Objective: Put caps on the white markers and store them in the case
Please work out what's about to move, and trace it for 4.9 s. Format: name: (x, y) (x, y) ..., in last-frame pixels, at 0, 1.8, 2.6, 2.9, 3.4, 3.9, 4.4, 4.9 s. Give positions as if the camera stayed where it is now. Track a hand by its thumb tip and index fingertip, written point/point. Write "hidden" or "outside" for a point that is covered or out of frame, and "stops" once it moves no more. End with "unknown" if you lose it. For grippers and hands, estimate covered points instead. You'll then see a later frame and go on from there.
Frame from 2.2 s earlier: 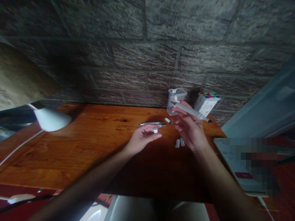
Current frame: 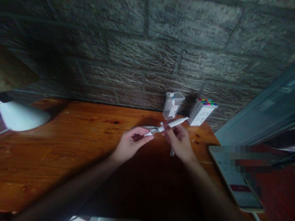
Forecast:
white marker with dark tip: (171, 125) (163, 142) (186, 128) (193, 124) (186, 120) (173, 141) (173, 127) (167, 130)
white marker cap: (148, 134) (157, 154) hidden hidden hidden hidden hidden hidden
white marker cap: (172, 152) (172, 152) (172, 152) (172, 152) (172, 152) (171, 148) (157, 131) (153, 136)
left hand: (153, 138)/(150, 135) (147, 140)/(150, 142) (131, 123)/(130, 132) (138, 126)/(133, 138) (139, 128)/(137, 137) (136, 125)/(136, 133) (151, 142)/(153, 131) (153, 141)/(156, 137)
right hand: (163, 124)/(163, 125) (159, 123)/(161, 140) unknown

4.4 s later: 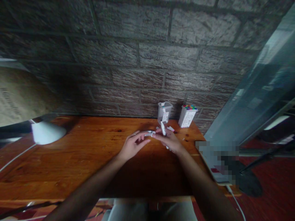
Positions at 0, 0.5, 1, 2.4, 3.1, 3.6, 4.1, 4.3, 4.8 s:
white marker with dark tip: (163, 129) (159, 132) (163, 129) (151, 141) (141, 150) (142, 152) (142, 150) (147, 139) (145, 136)
white marker cap: (153, 134) (150, 138) (149, 140) hidden hidden hidden hidden hidden hidden
left hand: (149, 142)/(149, 134) (149, 141)/(152, 138) (148, 143)/(150, 140) (140, 133)/(147, 133) (125, 123)/(140, 132) (131, 126)/(144, 138) (129, 125)/(143, 134) (135, 126)/(139, 130) (136, 128)/(138, 127)
right hand: (153, 136)/(153, 134) (151, 137)/(149, 138) (157, 133)/(157, 133) (149, 145)/(144, 139) (141, 157)/(138, 149) (144, 155)/(138, 152) (142, 153)/(142, 154) (148, 142)/(146, 142) (148, 142)/(145, 141)

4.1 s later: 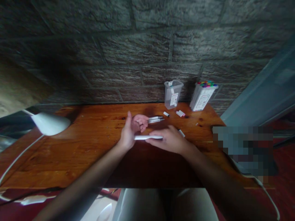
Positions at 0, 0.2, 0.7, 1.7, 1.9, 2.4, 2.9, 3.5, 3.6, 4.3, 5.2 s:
white marker with dark tip: (149, 138) (154, 125) (152, 122) (159, 120) (163, 121) (172, 110) (177, 83) (173, 93) stops
white marker with red tip: (155, 121) (155, 121) (155, 121) (155, 121) (155, 121) (155, 121) (155, 121) (155, 121) (155, 121) (163, 120) (164, 125)
white marker with black tip: (154, 118) (154, 118) (154, 118) (154, 118) (154, 118) (154, 118) (154, 118) (154, 118) (154, 118) (151, 111) (148, 111)
white cap with dark end: (182, 133) (182, 133) (182, 133) (182, 133) (182, 133) (182, 133) (182, 133) (182, 133) (182, 133) (185, 134) (176, 109)
left hand: (130, 111)/(148, 121) (137, 111)/(143, 116) (139, 114)/(142, 113) (147, 125)/(151, 130) (152, 131)/(154, 131) (151, 124)/(151, 125) (143, 117)/(141, 130) (148, 126)/(151, 125) (149, 125)/(151, 124) (160, 125)/(159, 127) (166, 128)/(166, 128)
right hand: (148, 141)/(149, 142) (155, 129)/(153, 129) (155, 129)/(152, 128) (176, 110)/(171, 108) (176, 110)/(171, 108) (190, 100)/(184, 100) (184, 67)/(186, 67) (182, 100)/(179, 102) (182, 103)/(179, 104) (180, 133)/(182, 133) (179, 108)/(176, 105)

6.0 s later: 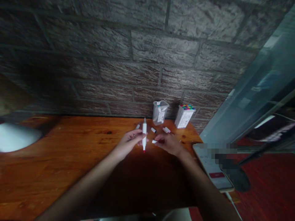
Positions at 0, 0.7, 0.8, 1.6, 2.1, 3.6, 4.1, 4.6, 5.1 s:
white marker with red tip: (144, 136) (146, 136) (146, 136) (147, 135) (149, 138) (168, 129) (164, 130) (170, 127) (174, 125)
white cap with pink end: (168, 130) (167, 127) (167, 128) (158, 130) (153, 132) (151, 140) (151, 139) (151, 141) (149, 138)
left hand: (147, 135)/(148, 135) (147, 138)/(150, 136) (147, 138)/(150, 135) (148, 137)/(151, 135) (151, 141)/(153, 138) (152, 144)/(155, 138) (152, 142)/(154, 137) (154, 145)/(156, 147) (152, 142)/(154, 140)
right hand: (155, 143)/(154, 143) (167, 132)/(167, 126) (166, 132)/(165, 125) (158, 134)/(156, 130) (154, 134)/(154, 132) (171, 122)/(173, 123) (168, 124)/(166, 119) (165, 130)/(164, 118) (166, 124)/(161, 128)

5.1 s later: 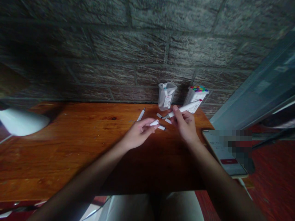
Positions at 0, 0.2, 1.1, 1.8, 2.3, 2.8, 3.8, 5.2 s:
white marker with red tip: (183, 109) (182, 112) (180, 112) (180, 116) (176, 120) (194, 111) (186, 115) (180, 117)
white cap with pink end: (154, 123) (154, 125) (155, 124) (156, 124) (156, 125) (157, 124) (154, 126) (148, 126)
left hand: (158, 127)/(160, 126) (158, 128)/(160, 125) (159, 129)/(159, 126) (158, 129)/(161, 127) (158, 128)/(160, 128) (158, 128)/(163, 126) (158, 129)/(157, 126) (150, 126)/(146, 128)
right hand: (174, 108)/(168, 113) (171, 109)/(168, 116) (168, 113)/(166, 116) (167, 116)/(165, 120) (162, 121)/(160, 122) (180, 109)/(178, 112) (172, 113)/(170, 119) (167, 118)/(166, 127)

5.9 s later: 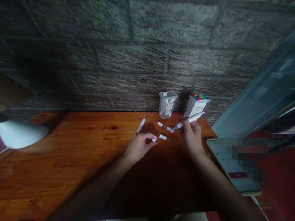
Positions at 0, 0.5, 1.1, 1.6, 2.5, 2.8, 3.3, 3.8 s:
white marker with red tip: (188, 121) (186, 121) (178, 129) (176, 131) (178, 129) (192, 120) (189, 128) (198, 119)
white cap with pink end: (170, 130) (170, 130) (162, 124) (155, 129) (154, 131) (154, 129) (155, 131) (158, 134)
left hand: (156, 142)/(157, 140) (157, 141)/(156, 138) (154, 129)/(154, 125) (155, 130)/(156, 128) (157, 135)/(159, 130) (156, 134)/(157, 127) (157, 135)/(158, 129) (160, 138)/(162, 133)
right hand: (181, 116)/(178, 125) (175, 119)/(175, 116) (164, 129)/(169, 121) (164, 128)/(166, 120) (167, 128)/(165, 128) (178, 120)/(177, 120) (173, 127)/(172, 127) (182, 119)/(180, 119)

